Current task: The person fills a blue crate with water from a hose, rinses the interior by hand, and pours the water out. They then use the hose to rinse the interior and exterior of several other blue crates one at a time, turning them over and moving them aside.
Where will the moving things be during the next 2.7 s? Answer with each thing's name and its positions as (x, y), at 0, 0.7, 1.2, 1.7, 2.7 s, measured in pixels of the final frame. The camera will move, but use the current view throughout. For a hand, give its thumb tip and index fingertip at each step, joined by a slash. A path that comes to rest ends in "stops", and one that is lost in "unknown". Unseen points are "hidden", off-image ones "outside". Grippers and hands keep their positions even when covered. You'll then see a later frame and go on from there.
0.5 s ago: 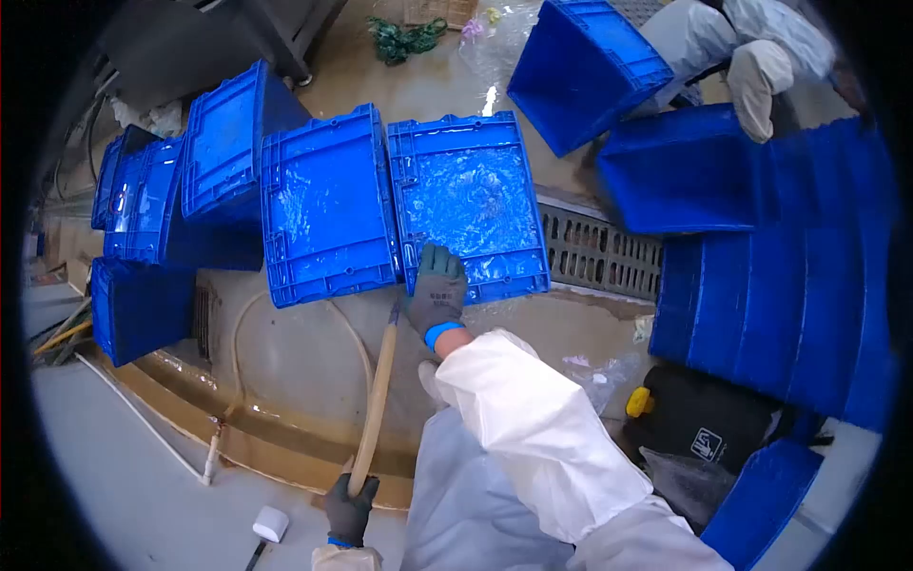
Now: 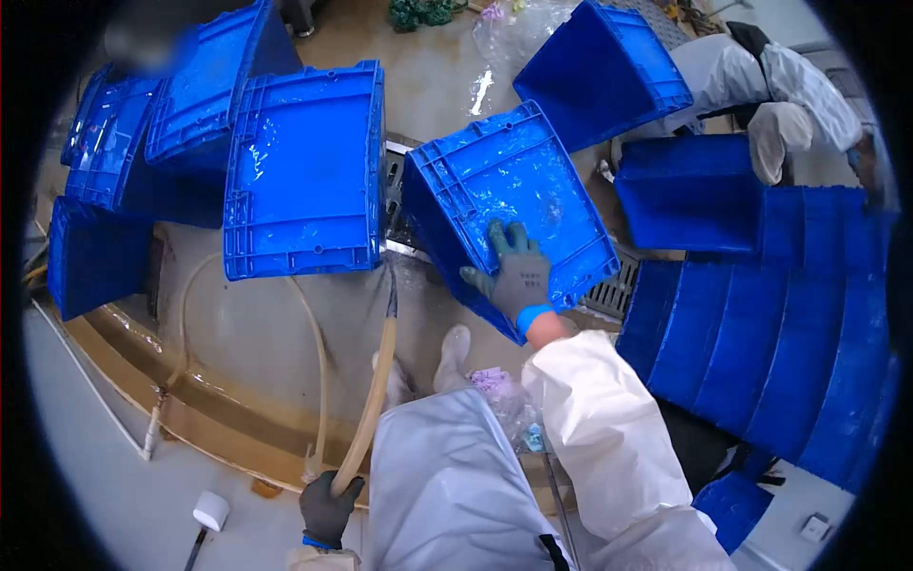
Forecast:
blue plastic crate: (506, 221) (512, 219) (502, 215) (505, 217) (518, 241)
beige water hose: (374, 400) (392, 378) (407, 372) (425, 370) (511, 378)
left hand: (359, 483)/(344, 482) (381, 468)/(367, 462) (398, 461)/(382, 458) (419, 457)/(403, 460) (485, 432)/(456, 423)
right hand: (478, 269)/(505, 225) (515, 247)/(512, 242) (492, 199)/(487, 195) (486, 220)/(481, 217) (581, 285)/(588, 244)

